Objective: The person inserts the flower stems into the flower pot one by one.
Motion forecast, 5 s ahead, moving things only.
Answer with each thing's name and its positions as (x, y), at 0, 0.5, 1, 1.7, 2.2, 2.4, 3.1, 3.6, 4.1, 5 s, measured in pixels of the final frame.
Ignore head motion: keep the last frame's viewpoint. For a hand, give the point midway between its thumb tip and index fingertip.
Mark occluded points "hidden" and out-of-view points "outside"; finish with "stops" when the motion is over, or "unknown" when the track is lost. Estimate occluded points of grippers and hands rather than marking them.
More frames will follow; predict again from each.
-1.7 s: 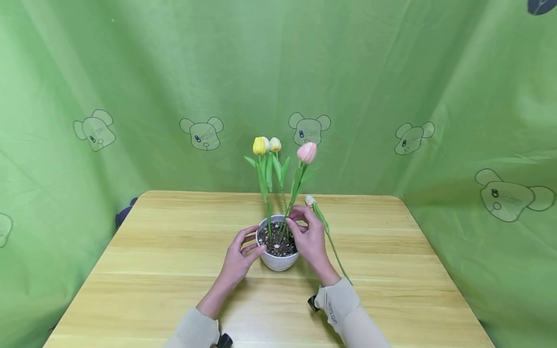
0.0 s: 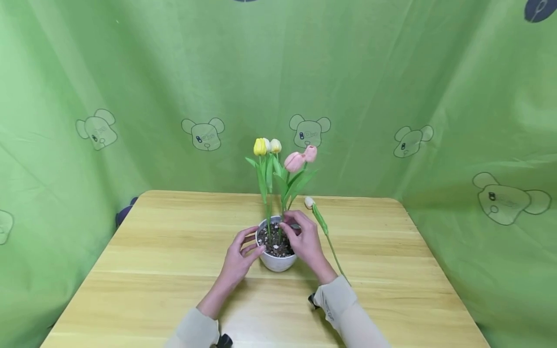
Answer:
right hand: (295, 219) (296, 223) (294, 225) (293, 228) (292, 228) (291, 228) (292, 225) (293, 222) (307, 214) (345, 225)

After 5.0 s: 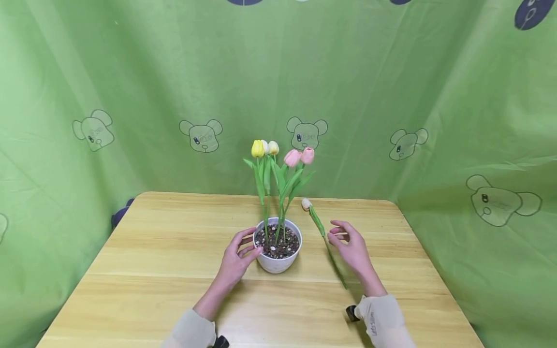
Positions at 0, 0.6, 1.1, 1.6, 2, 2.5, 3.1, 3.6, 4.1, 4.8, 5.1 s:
pale pinkish-white tulip stem: (324, 236) (324, 236) (322, 238) (319, 238) (318, 239) (320, 239) (323, 240) (324, 241) (324, 238) (328, 214) (328, 206)
right hand: (342, 227) (344, 241) (340, 245) (336, 245) (334, 249) (334, 253) (337, 253) (338, 252) (338, 246) (338, 229) (337, 221)

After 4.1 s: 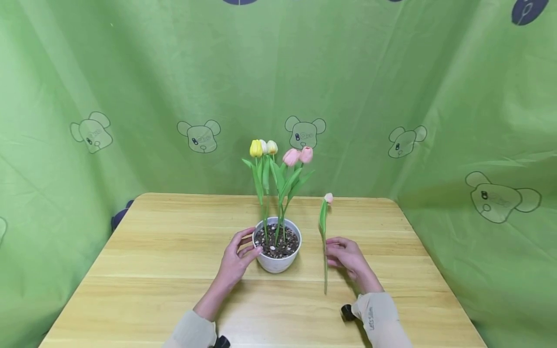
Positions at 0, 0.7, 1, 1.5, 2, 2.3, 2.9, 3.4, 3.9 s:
pale pinkish-white tulip stem: (324, 237) (327, 213) (327, 205) (325, 196) (314, 197) (307, 197) (303, 197) (303, 197) (299, 200)
right hand: (338, 245) (337, 227) (336, 220) (331, 210) (319, 213) (312, 216) (310, 218) (309, 218) (305, 219)

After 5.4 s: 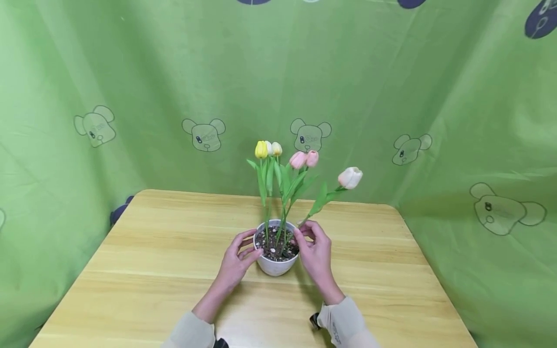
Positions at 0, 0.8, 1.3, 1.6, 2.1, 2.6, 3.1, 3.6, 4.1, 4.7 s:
pale pinkish-white tulip stem: (312, 212) (307, 212) (301, 213) (295, 212) (293, 213) (296, 210) (307, 211) (304, 215) (303, 216) (314, 214)
right hand: (309, 228) (306, 233) (304, 237) (301, 238) (300, 239) (301, 233) (310, 231) (308, 237) (308, 238) (315, 226)

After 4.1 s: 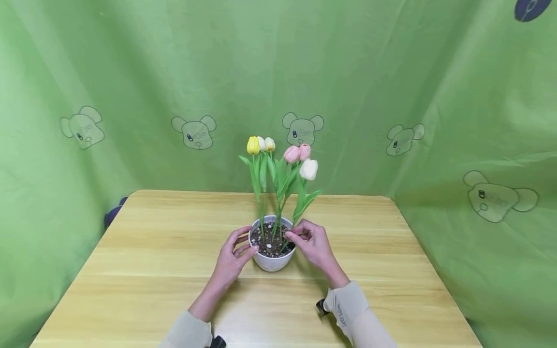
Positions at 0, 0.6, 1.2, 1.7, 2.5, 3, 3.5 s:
pale pinkish-white tulip stem: (298, 212) (309, 208) (307, 208) (304, 207) (311, 213) stops
right hand: (303, 233) (310, 221) (309, 227) (307, 227) (314, 228) stops

